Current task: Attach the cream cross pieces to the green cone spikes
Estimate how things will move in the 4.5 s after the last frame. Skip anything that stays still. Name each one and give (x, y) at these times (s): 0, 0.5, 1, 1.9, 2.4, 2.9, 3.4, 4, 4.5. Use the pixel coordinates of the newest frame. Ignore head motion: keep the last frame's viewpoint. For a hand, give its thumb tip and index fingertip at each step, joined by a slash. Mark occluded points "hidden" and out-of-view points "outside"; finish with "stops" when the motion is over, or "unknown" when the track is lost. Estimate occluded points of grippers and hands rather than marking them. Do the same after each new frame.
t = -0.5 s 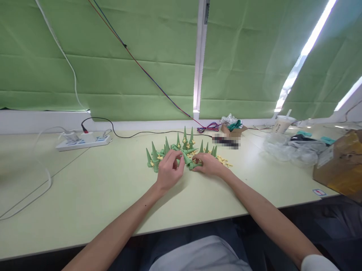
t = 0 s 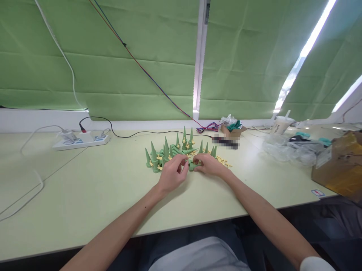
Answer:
green cone spike: (192, 166) (191, 163) (190, 159) hidden hidden (184, 161) (184, 161) (188, 168) (192, 175)
left hand: (187, 163)/(189, 162) (189, 166)/(191, 162) (188, 166)/(189, 162) (193, 173)/(194, 162) (188, 162)/(188, 150) (185, 157)/(181, 152) (185, 158)/(181, 154) (189, 161)/(188, 160) (191, 166)/(187, 168)
right hand: (195, 169)/(194, 165) (194, 167)/(193, 165) (196, 158)/(192, 153) (196, 153)/(196, 147) (196, 152)/(195, 146) (193, 156)/(192, 148) (191, 158)/(189, 150) (191, 161)/(188, 154) (197, 156)/(193, 153)

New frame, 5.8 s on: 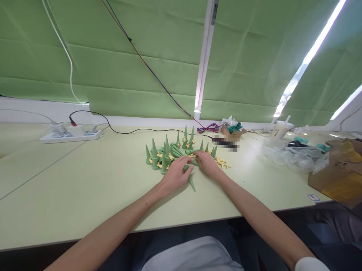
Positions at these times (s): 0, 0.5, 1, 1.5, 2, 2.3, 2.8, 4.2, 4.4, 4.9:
right hand: (199, 158)/(193, 155) (199, 159)/(193, 156) (198, 157)/(195, 156) (195, 157)/(194, 156) (194, 158)/(192, 157) stops

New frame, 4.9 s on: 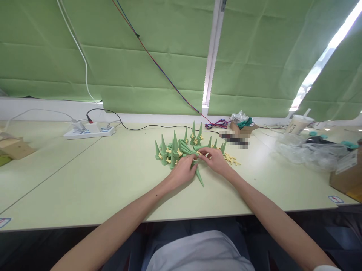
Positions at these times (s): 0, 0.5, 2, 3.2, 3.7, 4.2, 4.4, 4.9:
green cone spike: (199, 175) (198, 173) (200, 166) (199, 170) stops
left hand: (197, 164)/(199, 161) (195, 160)/(199, 161) (194, 157)/(199, 155) stops

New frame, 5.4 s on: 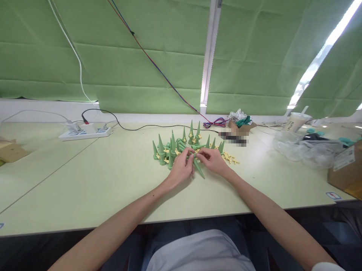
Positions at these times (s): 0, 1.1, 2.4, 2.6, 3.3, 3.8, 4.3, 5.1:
green cone spike: (198, 167) (200, 160) (199, 161) (199, 161) (200, 160) (198, 156) (198, 151) (197, 159)
left hand: (195, 155)/(196, 155) (201, 165)/(204, 150) (197, 162)/(207, 153) (198, 162)/(207, 154) (197, 161)/(206, 154) (195, 160)/(202, 153) (194, 154)/(193, 153) (197, 154)/(191, 163)
right hand: (197, 154)/(199, 160) (200, 149)/(202, 156) (199, 151)/(203, 155) (199, 151)/(204, 156) (199, 151)/(205, 156) (197, 151)/(200, 154) (202, 146)/(201, 149) (199, 152)/(201, 154)

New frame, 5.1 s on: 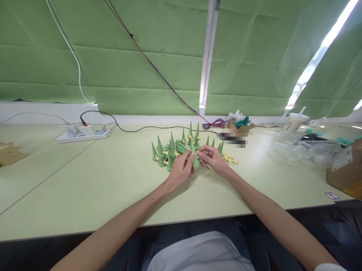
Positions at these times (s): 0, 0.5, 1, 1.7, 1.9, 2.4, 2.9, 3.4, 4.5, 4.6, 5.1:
green cone spike: (196, 160) (198, 157) (197, 155) (200, 162) (200, 163) (196, 153) (197, 156) (198, 156) (196, 153) (197, 153) (199, 160)
left hand: (196, 155)/(191, 165) (200, 162)/(197, 166) (196, 159)/(198, 154) (198, 155)/(195, 165) (198, 158)/(194, 164) (196, 159)/(194, 158) (196, 152)/(196, 162) (199, 157)/(197, 159) (194, 157)/(196, 154) (195, 156)/(195, 160) (197, 154)/(197, 167)
right hand: (198, 154)/(200, 155) (199, 151)/(203, 156) (200, 147)/(203, 153) (200, 150)/(201, 153) (199, 150)/(201, 152) (201, 149)/(204, 152) (201, 150)/(203, 153) (201, 150)/(204, 154) (200, 147)/(203, 152) (201, 146)/(205, 151) (200, 151)/(201, 155)

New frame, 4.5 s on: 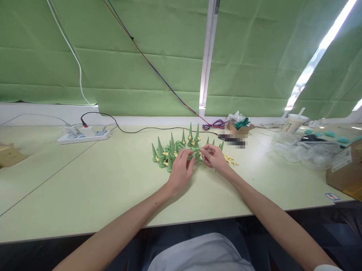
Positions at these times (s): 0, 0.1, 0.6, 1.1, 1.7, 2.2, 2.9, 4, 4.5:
green cone spike: (196, 154) (197, 154) (199, 161) (196, 157) (197, 155) (195, 156) (196, 165) (196, 164) (199, 168)
left hand: (194, 158)/(196, 155) (195, 157)/(195, 161) (197, 155)/(197, 168) (200, 162)/(193, 166) (196, 161)/(197, 160) (196, 158)/(193, 168) (197, 156)/(197, 167) (197, 156)/(198, 165) (198, 157)/(202, 167)
right hand: (200, 148)/(203, 153) (201, 147)/(204, 152) (200, 152)/(201, 156) (198, 152)/(201, 155) (199, 152)/(201, 156) (198, 150)/(204, 162) (197, 153)/(204, 162) (196, 153)/(203, 163) (195, 157)/(204, 165)

